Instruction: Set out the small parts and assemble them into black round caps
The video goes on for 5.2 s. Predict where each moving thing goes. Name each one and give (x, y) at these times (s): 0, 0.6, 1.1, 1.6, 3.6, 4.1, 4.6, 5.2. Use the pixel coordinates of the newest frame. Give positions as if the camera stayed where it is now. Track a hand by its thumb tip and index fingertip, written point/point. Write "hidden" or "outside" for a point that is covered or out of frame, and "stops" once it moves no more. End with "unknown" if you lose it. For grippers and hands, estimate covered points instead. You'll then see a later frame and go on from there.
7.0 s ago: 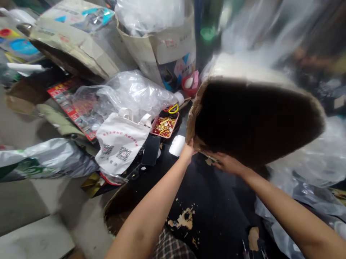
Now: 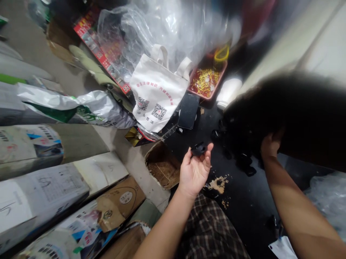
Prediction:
white cardboard box: (297, 94) (335, 93) stops
black round cap: (199, 150) (203, 143) (206, 144) (211, 154) hidden hidden hidden hidden
awl with tan taped handle: hidden hidden hidden hidden (312, 249) (312, 249) (308, 234) outside
left hand: (192, 147)/(205, 145) (206, 142)/(203, 137) (204, 143)/(203, 140) (207, 156)/(208, 150) unknown
right hand: (271, 131)/(283, 121) (258, 134)/(273, 126) (289, 173)/(284, 166) (272, 165)/(279, 162) unknown

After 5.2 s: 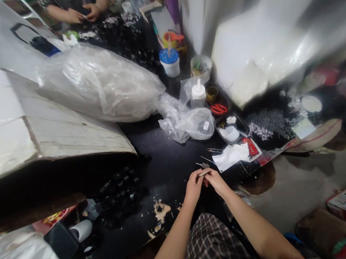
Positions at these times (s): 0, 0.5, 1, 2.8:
awl with tan taped handle: (204, 173) (216, 164) (219, 153) hidden
large plastic bag of whitish material: (103, 85) (103, 85) (103, 85) (128, 110)
right hand: (201, 173)/(199, 174) (217, 165)/(215, 158) (219, 156)/(217, 151) (155, 134)/(159, 124)

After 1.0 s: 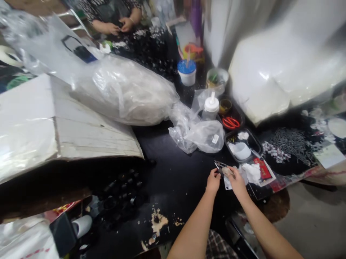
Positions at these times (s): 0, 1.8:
large plastic bag of whitish material: (130, 92) (144, 120)
right hand: (227, 174)/(225, 168) (164, 144)/(170, 133)

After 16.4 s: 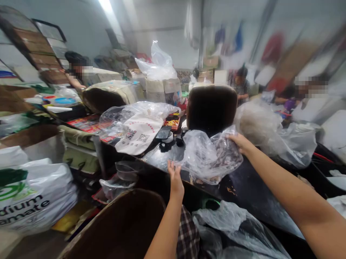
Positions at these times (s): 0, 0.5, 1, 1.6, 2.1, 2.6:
clear plastic bag of small parts: (211, 156) (207, 147) (203, 147) (204, 147) (196, 136) (199, 144)
left hand: (179, 164)/(170, 160) (181, 147)/(180, 147) (209, 170)/(191, 161) (216, 171)/(199, 159) (200, 160)/(186, 150) (198, 158)/(186, 149)
right hand: (225, 137)/(226, 134) (229, 118)/(230, 116) (219, 121)/(219, 120) (222, 127)/(226, 128) (216, 99)/(217, 102) (214, 115)/(217, 118)

